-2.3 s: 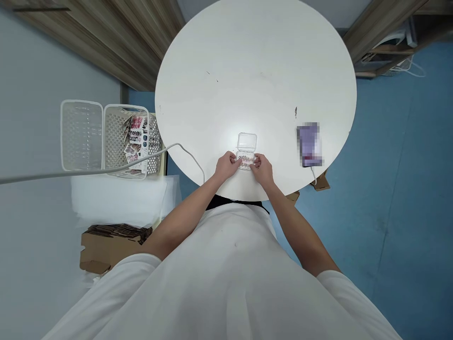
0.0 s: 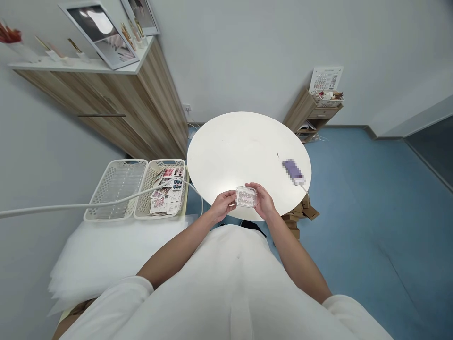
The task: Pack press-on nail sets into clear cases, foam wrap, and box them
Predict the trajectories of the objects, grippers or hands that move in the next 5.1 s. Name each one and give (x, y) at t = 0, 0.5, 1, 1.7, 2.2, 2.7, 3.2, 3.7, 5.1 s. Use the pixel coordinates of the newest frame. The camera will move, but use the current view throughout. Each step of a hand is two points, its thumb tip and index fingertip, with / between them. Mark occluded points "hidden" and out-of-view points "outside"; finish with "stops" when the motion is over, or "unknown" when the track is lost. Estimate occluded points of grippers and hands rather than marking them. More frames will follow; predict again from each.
clear plastic case with press-on nails: (246, 197) (249, 191) (263, 186) (260, 188) (231, 187) (204, 184) (203, 182) (200, 175) (200, 173)
left hand: (238, 195)/(238, 194) (242, 191)/(241, 190) (262, 193)/(257, 189) (255, 195)/(248, 189) (229, 193)/(224, 188) (203, 187)/(198, 185) (200, 188)/(197, 188) unknown
right hand: (257, 187)/(252, 185) (258, 192)/(257, 187) (270, 191)/(269, 184) (265, 191)/(266, 186) (236, 189)/(238, 185) (207, 190)/(211, 182) (206, 187)/(211, 181) (203, 181)/(208, 174) (225, 203)/(223, 196)

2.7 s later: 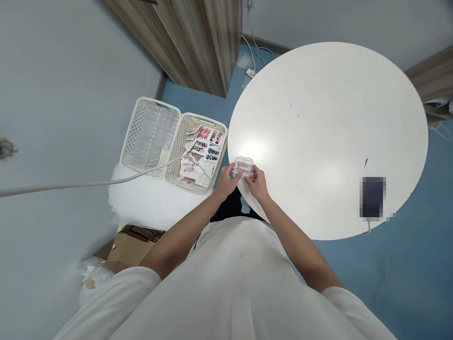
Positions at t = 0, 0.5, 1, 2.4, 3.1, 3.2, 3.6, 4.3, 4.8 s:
clear plastic case with press-on nails: (243, 167) (243, 164) (243, 152) stops
white foam wrap sheet: (154, 201) (154, 201) (154, 201) (154, 201) (154, 201) (154, 201) (154, 201) (154, 201) (145, 198)
right hand: (245, 177)/(252, 164) (245, 174)/(252, 164) (244, 164)/(252, 154) (262, 213)/(262, 197) (201, 244)/(199, 235) (195, 249)/(193, 240) (192, 239)/(192, 223) (174, 207)/(180, 191) (177, 223)/(168, 211)

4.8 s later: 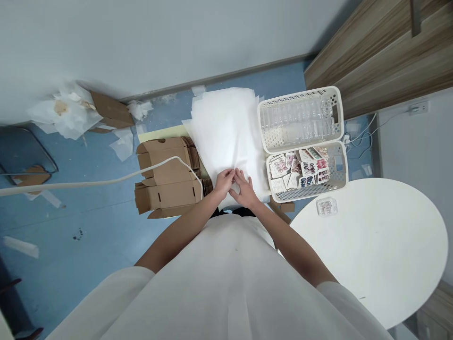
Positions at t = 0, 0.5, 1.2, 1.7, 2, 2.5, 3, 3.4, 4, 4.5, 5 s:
white foam wrap sheet: (228, 142) (226, 151) (252, 195) (303, 239) (308, 260) (321, 256) (321, 257) (315, 257) (320, 252) stops
left hand: (236, 171)/(237, 173) (231, 180)/(233, 182) (236, 206)/(231, 189) unknown
right hand: (230, 190)/(231, 172) (231, 181)/(234, 168) (271, 229)/(267, 214) (315, 288)/(326, 276) (315, 294)/(333, 290) (301, 281)/(316, 279) (302, 286)/(313, 282) (286, 279)/(296, 272) (292, 278)/(302, 271) (301, 277)/(310, 269) (308, 226)/(318, 218)

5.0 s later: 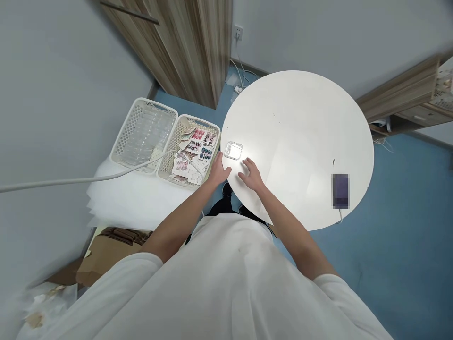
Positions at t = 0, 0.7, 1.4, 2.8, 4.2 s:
clear plastic case with press-on nails: (234, 151) (249, 160) (285, 198) (276, 205) hidden
left hand: (230, 167)/(223, 151) (240, 174)/(240, 160) (273, 210)/(275, 196) (267, 212)/(278, 204) (274, 199)/(285, 185)
right hand: (239, 174)/(242, 161) (250, 177)/(253, 163) (292, 213)/(288, 202) (279, 212)/(279, 205) (290, 189)/(286, 188)

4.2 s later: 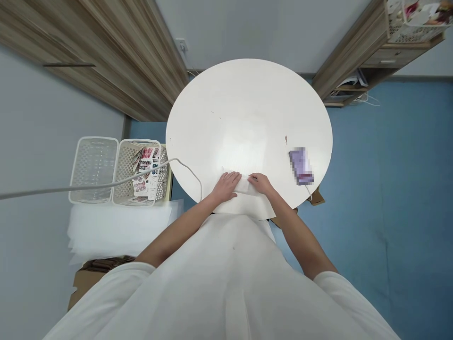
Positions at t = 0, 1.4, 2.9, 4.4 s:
white foam wrap sheet: (245, 165) (236, 174) (236, 187) (239, 178)
left hand: (236, 194)/(243, 177) (225, 193)/(225, 194) (230, 204)/(233, 191) (232, 191)/(238, 180)
right hand: (249, 179)/(246, 179) (241, 196)/(241, 191) (240, 205)/(239, 194) (247, 184)/(261, 173)

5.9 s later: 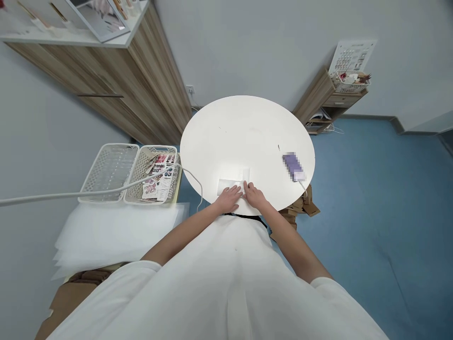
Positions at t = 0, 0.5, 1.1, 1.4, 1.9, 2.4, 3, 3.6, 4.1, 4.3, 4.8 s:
left hand: (237, 206)/(243, 195) (225, 193)/(216, 186) (237, 192)/(235, 190) (240, 194)/(240, 192) (238, 195)/(239, 189) (241, 197)/(241, 187) (240, 201)/(238, 198) (234, 192)/(233, 189) (233, 193)/(237, 187) (234, 191)/(236, 186) (232, 193)/(232, 190)
right hand: (244, 196)/(243, 183) (245, 197)/(241, 183) (241, 196)/(239, 184) (241, 194)/(238, 184) (241, 189)/(241, 183) (242, 200)/(238, 183) (241, 204)/(243, 201) (246, 189)/(247, 184) (244, 201)/(239, 190) (245, 200)/(240, 190) (247, 198)/(245, 190)

